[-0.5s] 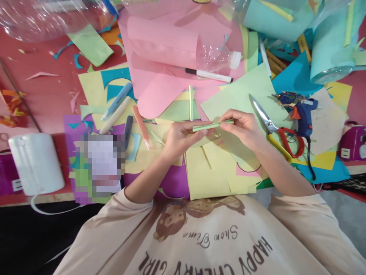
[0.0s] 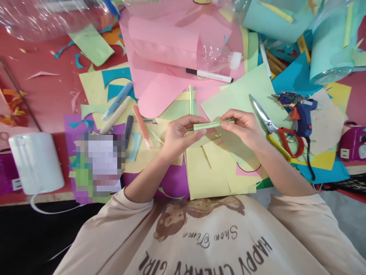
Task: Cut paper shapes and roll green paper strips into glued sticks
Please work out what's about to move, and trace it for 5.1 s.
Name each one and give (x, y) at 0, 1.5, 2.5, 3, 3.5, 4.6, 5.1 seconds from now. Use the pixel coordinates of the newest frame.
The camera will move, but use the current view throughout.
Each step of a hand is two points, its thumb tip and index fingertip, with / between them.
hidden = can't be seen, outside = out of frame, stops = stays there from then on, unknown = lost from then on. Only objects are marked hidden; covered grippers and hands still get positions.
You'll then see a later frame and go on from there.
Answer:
long rolled green paper stick: (213, 125) (210, 125) (210, 125) (211, 126) (208, 117) (189, 102) (180, 108)
pink U-shaped paper cutout: hidden hidden hidden hidden (210, 127) (205, 118) (202, 117)
short rolled green paper stick: (191, 102) (191, 102) (191, 102) (191, 102) (191, 102) (189, 98) (167, 95)
left hand: (208, 131)/(207, 122) (208, 128)/(207, 124) (207, 127)/(206, 123) (208, 128)/(207, 124) (199, 120)/(194, 119) (177, 107)/(172, 107) (182, 113)/(182, 111)
right hand: (220, 124)/(220, 127) (217, 127)/(218, 122) (219, 126)/(215, 125) (220, 128)/(212, 126) (226, 116)/(226, 115) (210, 129)/(206, 123) (219, 133)/(215, 132)

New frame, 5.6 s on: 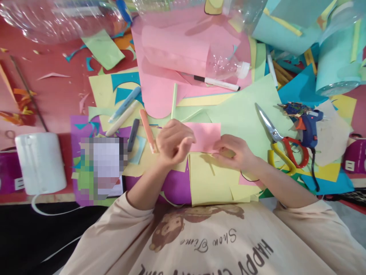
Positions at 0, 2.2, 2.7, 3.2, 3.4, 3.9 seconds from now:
pink U-shaped paper cutout: (203, 137) (213, 144) (214, 143) (213, 146) stops
blue hot glue gun: (307, 121) (361, 122) (285, 142) (247, 139) (243, 139) (242, 139)
left hand: (188, 137)/(191, 145) (212, 131)/(217, 134) (211, 132)/(215, 131) (209, 130)/(215, 133) stops
right hand: (214, 155)/(215, 153) (336, 137)/(346, 136) (266, 152)/(262, 150) (232, 147)/(232, 153) (229, 146)/(233, 154) (227, 146)/(232, 157)

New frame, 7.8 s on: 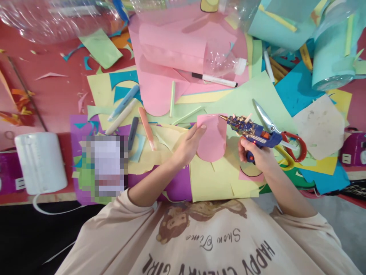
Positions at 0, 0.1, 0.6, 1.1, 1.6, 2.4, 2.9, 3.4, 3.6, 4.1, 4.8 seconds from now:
long rolled green paper stick: (188, 115) (188, 115) (188, 115) (188, 115) (188, 115) (188, 115) (188, 115) (188, 115) (188, 115) (190, 115) (220, 129)
pink U-shaped paper cutout: (211, 137) (211, 138) (211, 137) (211, 137) (211, 137) (212, 143) (209, 153) (215, 149) (216, 147) (222, 149) (218, 150)
blue hot glue gun: (256, 134) (256, 134) (263, 135) (257, 134) (261, 134) (322, 125) (319, 129) stops
left hand: (203, 125)/(210, 122) (203, 125)/(209, 122) (204, 125)/(211, 121) (203, 125)/(209, 121) (204, 125)/(211, 120) (210, 134)/(214, 131) (203, 146)/(204, 145) (214, 142)/(210, 140) (209, 137)/(203, 141) (183, 120)/(183, 120) (214, 131)/(213, 129)
right hand: (238, 141)/(242, 154) (239, 140)/(243, 154) (246, 141)/(244, 148) (241, 141)/(240, 149) (245, 141)/(244, 149) (330, 127)/(326, 131) (314, 129)/(309, 130) (226, 144)/(230, 145) (229, 144)/(231, 144) (231, 142)/(226, 143) (233, 129)/(229, 129)

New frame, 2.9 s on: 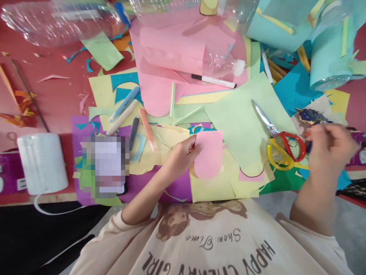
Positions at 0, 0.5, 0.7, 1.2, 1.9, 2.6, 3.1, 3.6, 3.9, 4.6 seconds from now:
long rolled green paper stick: (188, 115) (188, 115) (188, 115) (189, 116) (219, 129) (216, 131) (216, 129) stops
pink U-shaped paper cutout: (208, 154) (214, 149) (215, 148) (221, 149) (218, 150) stops
left hand: (202, 146)/(204, 146) (213, 142)/(209, 140) (208, 137)/(202, 141) (182, 120)/(182, 121) (213, 131)/(212, 130) (203, 131)/(206, 132) (202, 130)/(204, 131) stops
right hand: (311, 128)/(308, 129) (225, 144)/(229, 145) (228, 144)/(230, 144) (230, 142)/(225, 143) (232, 130)/(228, 129) (233, 133)/(229, 133) (235, 130)/(232, 132) stops

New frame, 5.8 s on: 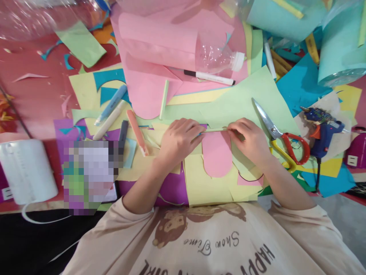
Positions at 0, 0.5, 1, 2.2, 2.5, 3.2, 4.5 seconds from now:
long rolled green paper stick: (214, 130) (214, 131) (214, 130) (213, 129) (214, 132) (210, 136) (208, 136)
pink U-shaped paper cutout: (217, 153) (217, 153) (217, 153) (215, 153) (216, 154) (209, 156) (208, 156)
left hand: (204, 134)/(204, 131) (202, 132)/(203, 135) (203, 131)/(202, 134) (200, 130)/(198, 132) (200, 133)/(199, 134) (211, 141)/(212, 133) (210, 139)/(209, 134)
right hand: (231, 131)/(227, 133) (231, 131)/(227, 135) (230, 131)/(227, 134) (232, 131)/(229, 133) (223, 136)/(229, 121) (217, 139)/(216, 136) (218, 139)/(218, 137)

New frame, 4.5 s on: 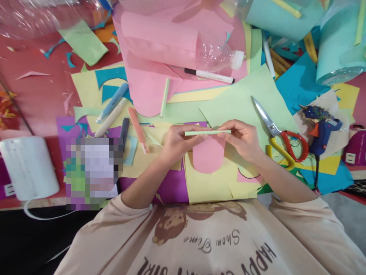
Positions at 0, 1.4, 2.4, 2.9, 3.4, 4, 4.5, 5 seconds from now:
long rolled green paper stick: (208, 133) (211, 133) (212, 134) (217, 125) (210, 135) (210, 134) (213, 127) (212, 127)
pink U-shaped paper cutout: (208, 153) (211, 153) (213, 154) (214, 146) (211, 155) (212, 155) (215, 152) (217, 152)
left hand: (210, 136)/(209, 131) (209, 136)/(210, 129) (209, 137)/(214, 127) (195, 135)/(206, 136) (209, 140)/(197, 103) (208, 141)/(201, 108) (168, 110)/(175, 118) (150, 98)/(163, 112)
right hand: (218, 136)/(218, 134) (219, 135)/(218, 133) (220, 134)/(220, 136) (225, 128)/(225, 129) (219, 136)/(217, 134) (217, 135)/(217, 135) (219, 129)/(215, 122) (226, 125)/(222, 120)

